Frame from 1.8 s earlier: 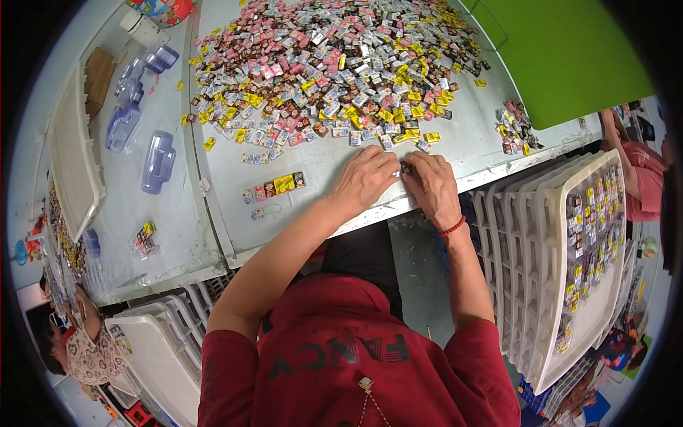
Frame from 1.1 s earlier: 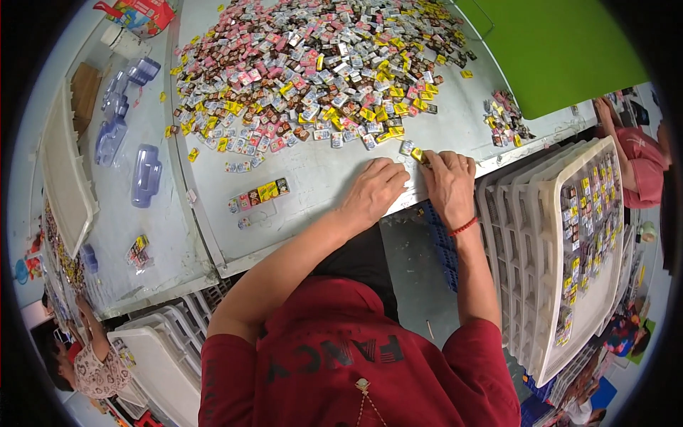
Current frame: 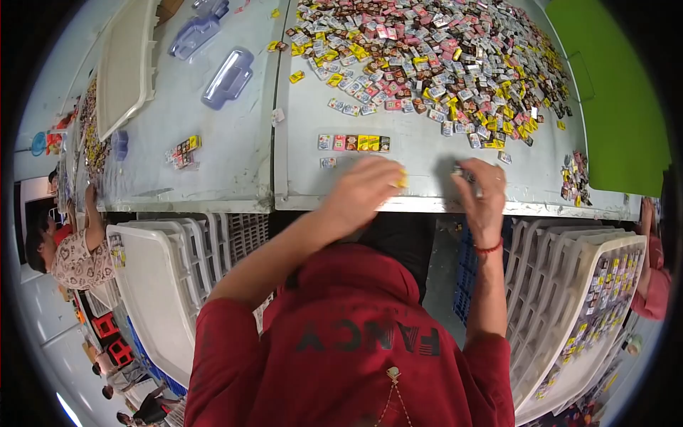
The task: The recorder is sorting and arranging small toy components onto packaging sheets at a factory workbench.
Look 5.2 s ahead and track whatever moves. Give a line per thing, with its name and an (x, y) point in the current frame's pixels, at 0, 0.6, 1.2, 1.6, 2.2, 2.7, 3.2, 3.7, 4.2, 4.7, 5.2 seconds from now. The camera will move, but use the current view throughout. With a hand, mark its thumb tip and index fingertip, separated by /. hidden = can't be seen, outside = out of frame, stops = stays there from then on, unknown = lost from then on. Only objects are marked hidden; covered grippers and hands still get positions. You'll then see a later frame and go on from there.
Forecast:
small yellow packet piece: (401, 179) (357, 158) stops
small dark brown packet piece: (459, 171) (369, 157) stops
small blue-white packet piece: (328, 162) (328, 162) (328, 162) (328, 162) (328, 162) (328, 162) (331, 164) (329, 172) (329, 172) (325, 137) (333, 133)
left hand: (399, 190)/(401, 175) (350, 169)/(355, 160) (355, 191)/(359, 157) (347, 184)/(346, 147) (349, 169)/(353, 142) (331, 161)/(322, 131) (331, 171)/(328, 159) (332, 133)/(328, 123) (324, 162)/(316, 146) (320, 149)/(319, 135) (332, 151)/(331, 134)
right hand: (456, 177)/(463, 164) (369, 170)/(368, 160) (372, 171)/(370, 160) (376, 170)/(375, 155) (363, 167)/(362, 158) (384, 166)/(382, 153) (405, 151)/(411, 136) stops

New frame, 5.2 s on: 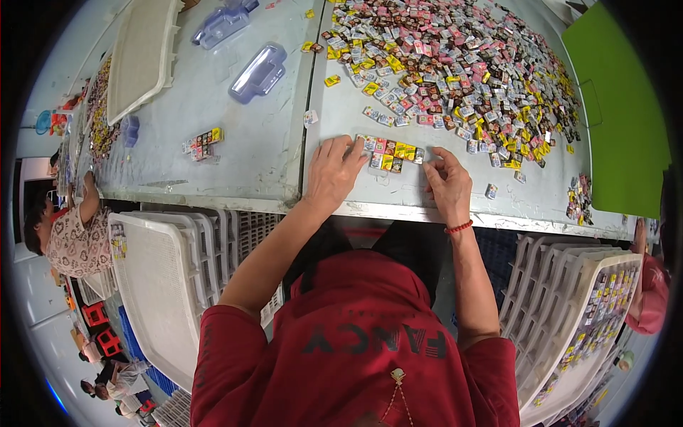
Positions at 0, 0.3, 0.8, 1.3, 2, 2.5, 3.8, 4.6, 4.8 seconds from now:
clear blister tray with colorful pieces: (390, 152) (390, 152) (361, 144) (217, 127) (204, 140) stops
clear blister tray with colorful pieces: hidden hidden hidden hidden hidden (266, 64) (380, 173) stops
left hand: (359, 158)/(360, 141) (348, 142)/(344, 129) (334, 128)/(340, 130) (205, 125)/(212, 125) (198, 117)/(197, 115) (276, 78)/(273, 73) (395, 176)/(393, 165) (385, 146)/(386, 136) (379, 136)/(383, 124)
right hand: (427, 165)/(433, 150) (428, 164)/(435, 149) (413, 152)/(417, 136) (267, 115)/(272, 98) (251, 157)/(252, 142) (323, 196)/(322, 181) (424, 133)/(427, 115) (422, 141)/(425, 126) (421, 134)/(423, 119)

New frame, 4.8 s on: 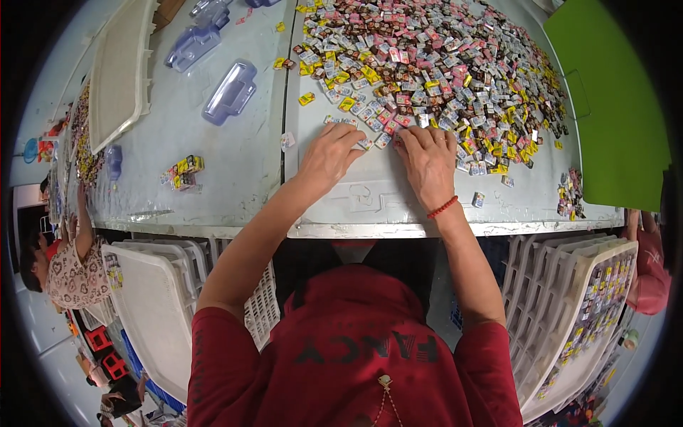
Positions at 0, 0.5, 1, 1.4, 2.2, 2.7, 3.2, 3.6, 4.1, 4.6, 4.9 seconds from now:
small blue-white packet piece: (383, 140) (385, 140) (386, 142) (385, 139) (352, 147) (349, 188) (344, 172) (350, 177) hidden hidden hidden
left hand: (359, 152)/(362, 138) (375, 156)/(379, 141) (380, 153)/(384, 135) (382, 149)/(385, 128) (354, 158)/(353, 144) (345, 195)/(345, 180) (341, 187)/(341, 172) (346, 195)/(345, 165) (349, 202)/(353, 164) (412, 146)/(415, 138) (416, 139)/(418, 133)
right hand: (402, 145)/(403, 130) (404, 146)/(402, 133) (405, 146)/(403, 135) (408, 138)/(409, 125) (401, 134)/(401, 122) (365, 192)/(361, 182) (362, 192)/(358, 179) (368, 190)/(370, 173) (358, 181)/(362, 170) (443, 147)/(444, 141) (447, 142)/(447, 142)

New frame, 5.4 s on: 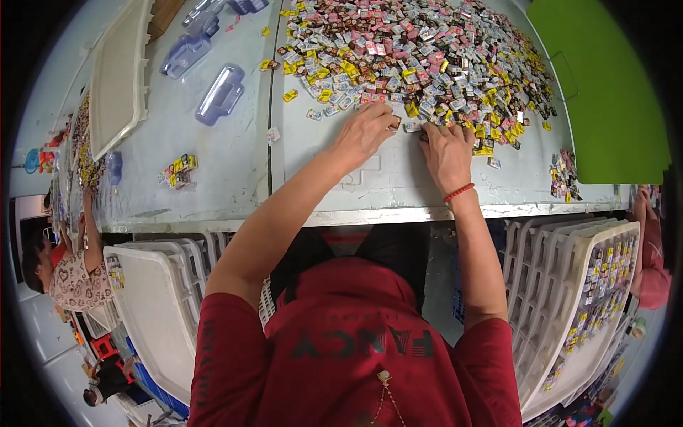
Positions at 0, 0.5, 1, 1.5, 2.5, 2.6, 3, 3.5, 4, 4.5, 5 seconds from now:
small dark brown packet piece: (395, 123) (385, 127) (374, 132) (365, 161) hidden hidden hidden hidden hidden hidden hidden
left hand: (392, 132)/(394, 125) (397, 132)/(400, 124) (376, 140)/(375, 131) (362, 170)/(362, 160) (368, 190)/(372, 156) (367, 191)/(372, 161) (367, 188)/(367, 159) (366, 187)/(367, 152) (366, 189)/(368, 155) (362, 191)/(364, 152) (425, 156)/(441, 146)
right hand: (426, 142)/(426, 125) (425, 142)/(427, 129) (409, 157)/(410, 141) (378, 169)/(378, 160) (451, 132)/(454, 124) (456, 132)/(458, 122) (382, 164)/(388, 156) (377, 169)/(374, 161) (378, 177)/(374, 161) (394, 186)/(398, 166) (462, 160)/(465, 150)

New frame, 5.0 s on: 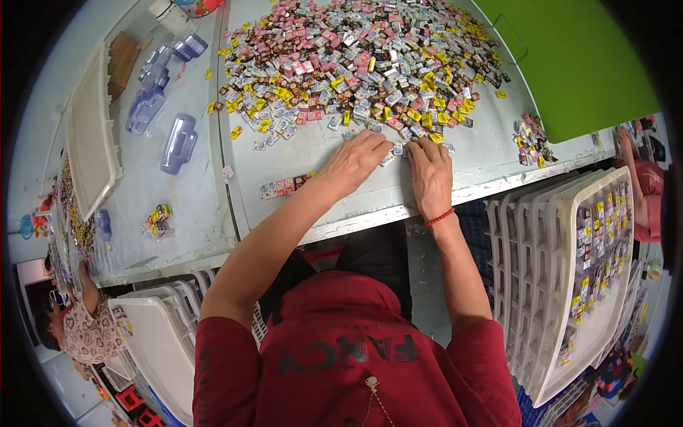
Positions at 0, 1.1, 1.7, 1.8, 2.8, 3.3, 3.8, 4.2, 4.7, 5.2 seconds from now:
small yellow packet piece: hidden (423, 151) (426, 147) (424, 146) (449, 161) (443, 171) (420, 170) (387, 175) (345, 182) (305, 190)
left hand: (374, 159)/(388, 145) (388, 175)/(399, 162) (397, 178)/(408, 166) (403, 178)/(413, 165) (420, 170)/(427, 158) (414, 193)/(428, 184) (390, 207)/(396, 194) (285, 212)/(279, 202) (292, 207)/(288, 199) (302, 216)/(297, 201)
right hand: (413, 154)/(413, 142) (413, 179)/(416, 162) (420, 148)/(429, 138) (421, 146)/(428, 135) (448, 165)/(451, 153) (441, 173)/(444, 161) (414, 174)/(414, 160) (313, 206)/(305, 192) (309, 203)/(301, 192) (316, 207)/(305, 197)

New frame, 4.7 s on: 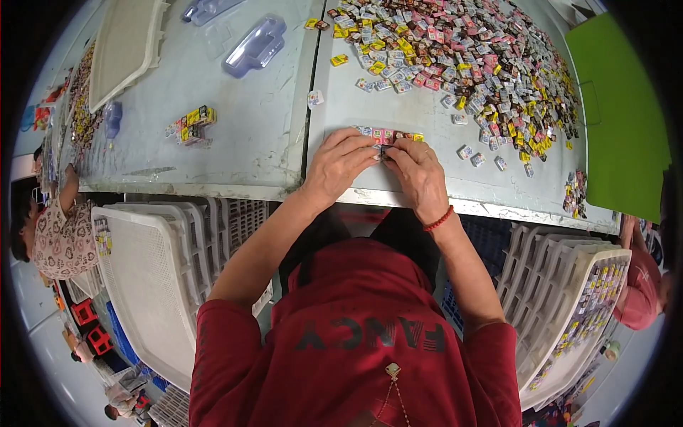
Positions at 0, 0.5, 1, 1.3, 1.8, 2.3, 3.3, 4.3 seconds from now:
clear blister tray with colorful pieces: (386, 140) (386, 140) (376, 140) (353, 122) (195, 118) (191, 123) hidden hidden
small yellow packet piece: (438, 159) (396, 150) hidden hidden hidden hidden hidden hidden
left hand: (370, 162)/(372, 151) (377, 174)/(382, 158) (342, 133)/(343, 128) (309, 114)/(309, 104) (169, 125)/(170, 122) (162, 126)/(165, 127) (187, 106)/(196, 114) (183, 116)/(195, 111)
right hand: (392, 164)/(391, 151) (397, 171)/(395, 157) (425, 143)/(428, 132) (397, 128)/(398, 113) (224, 98)/(229, 87) (217, 117)/(195, 82) (234, 124)/(216, 95) (199, 135)/(213, 103)

